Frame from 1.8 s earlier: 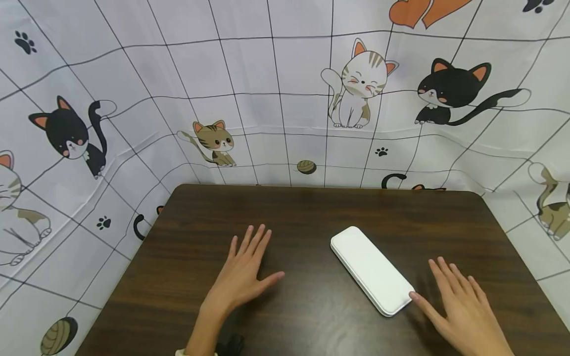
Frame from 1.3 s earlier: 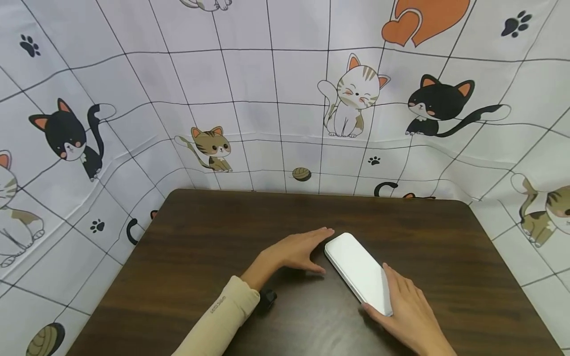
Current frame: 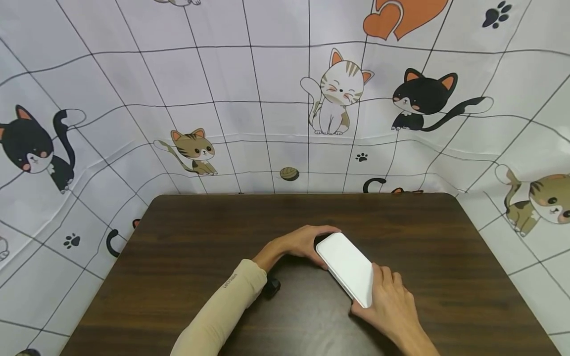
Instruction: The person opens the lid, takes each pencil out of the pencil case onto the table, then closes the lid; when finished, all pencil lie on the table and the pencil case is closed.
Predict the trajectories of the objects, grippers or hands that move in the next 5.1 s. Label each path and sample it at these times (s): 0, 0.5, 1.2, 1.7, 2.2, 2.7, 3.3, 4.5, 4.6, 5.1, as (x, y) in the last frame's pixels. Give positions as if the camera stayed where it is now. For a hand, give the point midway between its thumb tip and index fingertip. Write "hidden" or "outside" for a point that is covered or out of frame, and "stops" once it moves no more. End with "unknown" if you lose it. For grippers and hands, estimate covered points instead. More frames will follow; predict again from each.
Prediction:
white hinged pencil case: (346, 268) (348, 268) (364, 269) (369, 268) (369, 266) (370, 260) (369, 260) (369, 264) stops
yellow striped pencil: hidden hidden hidden hidden hidden hidden (357, 274) (349, 289) (344, 309) (343, 338)
right hand: (361, 282) (361, 282) (391, 259) (404, 251) (413, 244) (360, 276) (357, 280) (353, 293) (351, 311) (348, 342)

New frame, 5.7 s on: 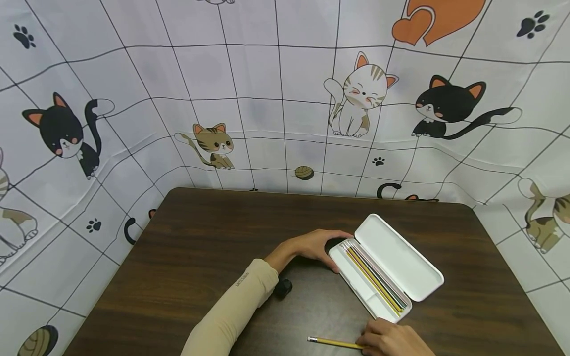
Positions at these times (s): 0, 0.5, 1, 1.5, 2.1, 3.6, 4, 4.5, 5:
black and silver pencil: hidden hidden hidden (374, 275) (374, 275) (353, 318) (353, 330) (355, 334) (355, 335)
right hand: (356, 348) (362, 311) (375, 276) (371, 278) (372, 280) (362, 321) (359, 331) (359, 337) (359, 338)

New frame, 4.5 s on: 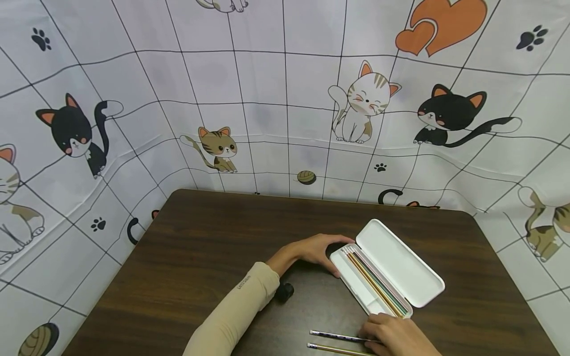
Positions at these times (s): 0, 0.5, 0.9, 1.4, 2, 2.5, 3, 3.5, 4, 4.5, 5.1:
yellow striped pencil: hidden hidden hidden (372, 282) (374, 278) (376, 278) (385, 268) (358, 309) (356, 327) (357, 329) (357, 334)
right hand: (360, 342) (359, 343) (364, 321) (380, 294) (387, 295) (386, 291) (396, 282) (378, 316) (372, 332) (371, 334) (368, 329)

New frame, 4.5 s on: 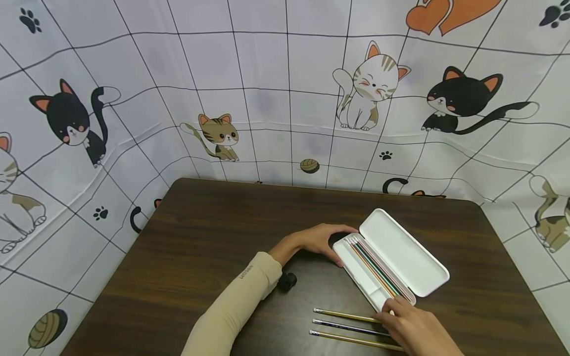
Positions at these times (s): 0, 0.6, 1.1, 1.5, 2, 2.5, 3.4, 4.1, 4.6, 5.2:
teal striped pencil: hidden hidden hidden (379, 270) (379, 270) (378, 267) (385, 262) (383, 265) (370, 298) (365, 315)
right hand: (372, 322) (370, 317) (399, 267) (388, 269) (378, 280) (379, 279) (386, 271) (388, 274) (377, 305) (372, 319)

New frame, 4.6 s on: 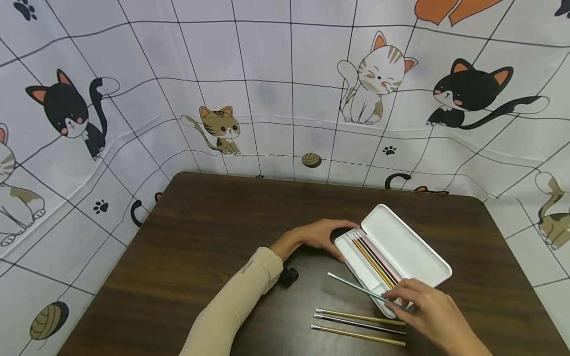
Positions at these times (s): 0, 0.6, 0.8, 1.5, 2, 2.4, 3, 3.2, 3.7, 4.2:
teal striped pencil: (371, 294) (367, 311) (366, 312) (364, 325) (365, 330) stops
right hand: (379, 300) (373, 315) (374, 316) (374, 331) (376, 334) (393, 288) (388, 270) (387, 270) (381, 275) (381, 275)

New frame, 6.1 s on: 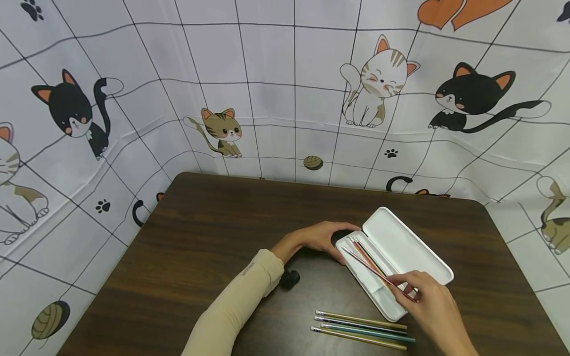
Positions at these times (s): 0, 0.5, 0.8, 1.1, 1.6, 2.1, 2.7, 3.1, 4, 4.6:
dark red striped pencil: (379, 275) (368, 326) (364, 338) (360, 350) stops
right hand: (386, 284) (379, 332) (375, 342) (369, 351) (371, 350) (377, 342) (402, 274) (396, 272) (385, 281) (378, 274)

